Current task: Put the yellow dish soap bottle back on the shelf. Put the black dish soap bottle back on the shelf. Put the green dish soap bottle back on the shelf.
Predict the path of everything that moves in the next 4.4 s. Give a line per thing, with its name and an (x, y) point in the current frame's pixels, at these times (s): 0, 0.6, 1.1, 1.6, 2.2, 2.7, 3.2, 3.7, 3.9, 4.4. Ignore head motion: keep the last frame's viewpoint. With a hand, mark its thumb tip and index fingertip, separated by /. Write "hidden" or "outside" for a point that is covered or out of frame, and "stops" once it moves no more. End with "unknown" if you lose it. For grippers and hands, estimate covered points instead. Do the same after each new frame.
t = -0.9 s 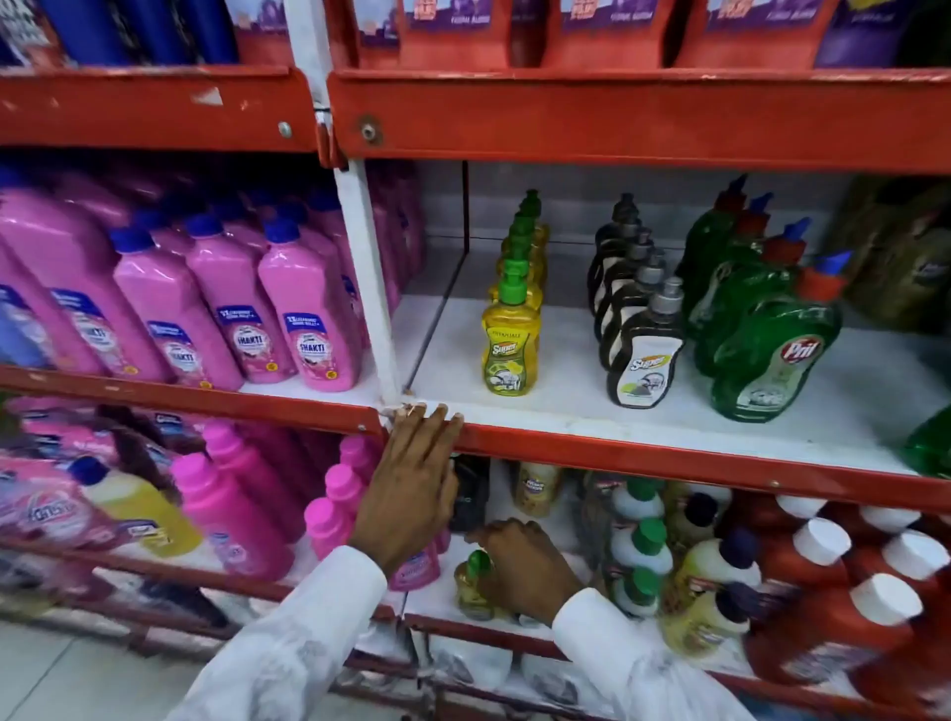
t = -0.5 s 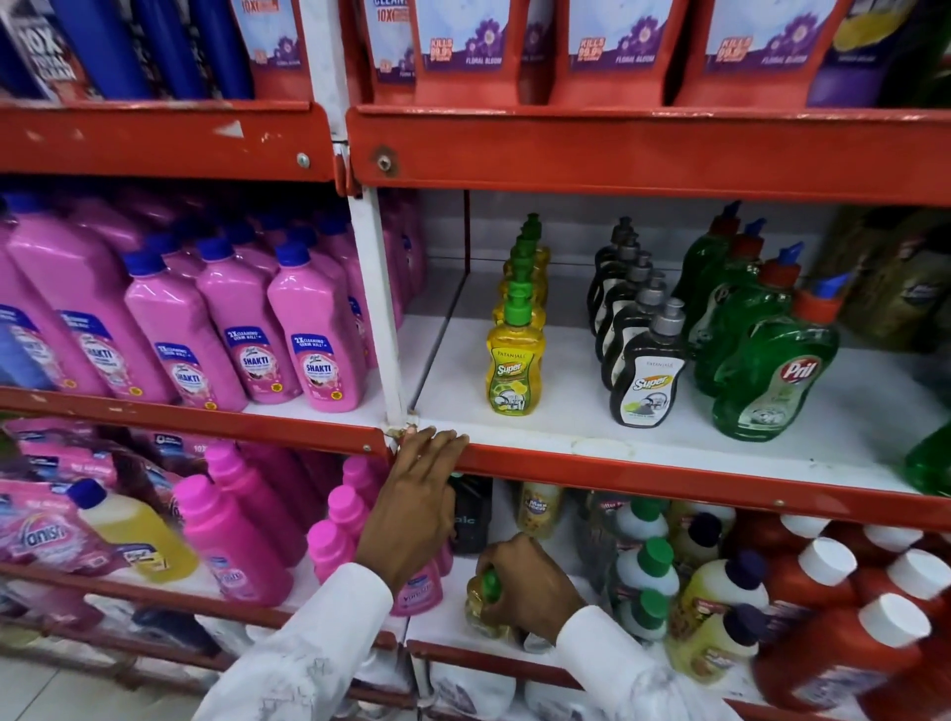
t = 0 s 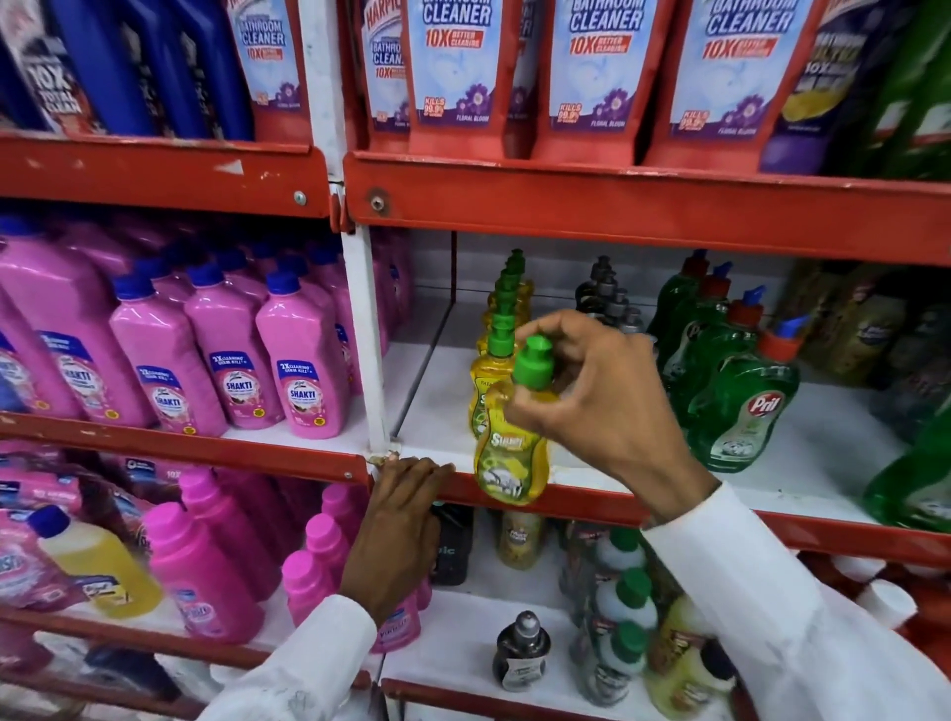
yellow dish soap bottle: (513, 439) (481, 421) stops
black dish soap bottle: (522, 656) (522, 656) (522, 656) (532, 649) (679, 440) (640, 441) stops
green Pril dish soap bottle: (918, 479) (918, 479) (918, 479) (918, 479) (918, 479) (918, 479) (918, 479) outside (894, 448) (788, 438)
left hand: (426, 519)/(448, 468) (444, 522)/(451, 469) (524, 542)/(535, 486) (520, 543)/(535, 482) (525, 542)/(534, 485) (564, 526)/(565, 488) (599, 532)/(597, 493) (607, 538)/(603, 491) (601, 542)/(601, 491) (600, 551)/(606, 492)
right hand: (519, 397)/(518, 345) (473, 392)/(478, 344) (583, 590)/(568, 571) (532, 641)/(525, 612) (674, 416)/(684, 363) (634, 414)/(641, 368) (787, 465)/(830, 440) (891, 453)/outside (803, 450)/(878, 446) (717, 450)/(787, 435)

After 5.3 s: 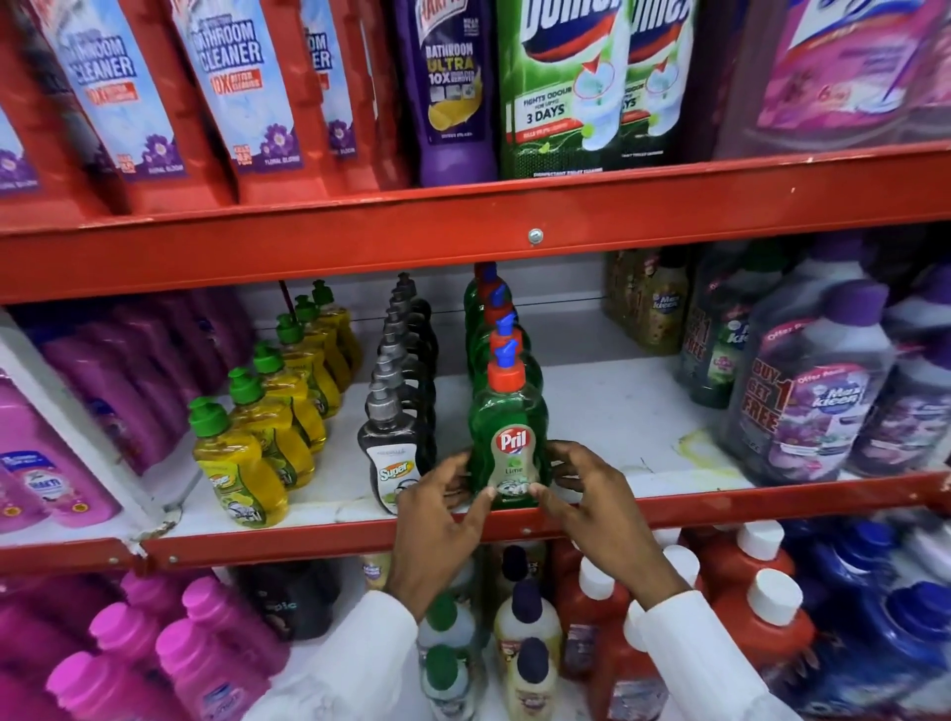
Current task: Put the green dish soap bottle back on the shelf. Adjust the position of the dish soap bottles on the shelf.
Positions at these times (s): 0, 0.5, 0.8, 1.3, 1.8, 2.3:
left hand: (491, 488)/(472, 447) (489, 492)/(477, 447) (372, 481)/(354, 459) (384, 493)/(373, 460) (354, 498)/(344, 455) (224, 507)/(221, 469)
right hand: (529, 486)/(540, 445) (549, 475)/(569, 443) (430, 500)/(432, 467) (413, 491)/(420, 454) (407, 492)/(416, 463) (245, 504)/(258, 461)

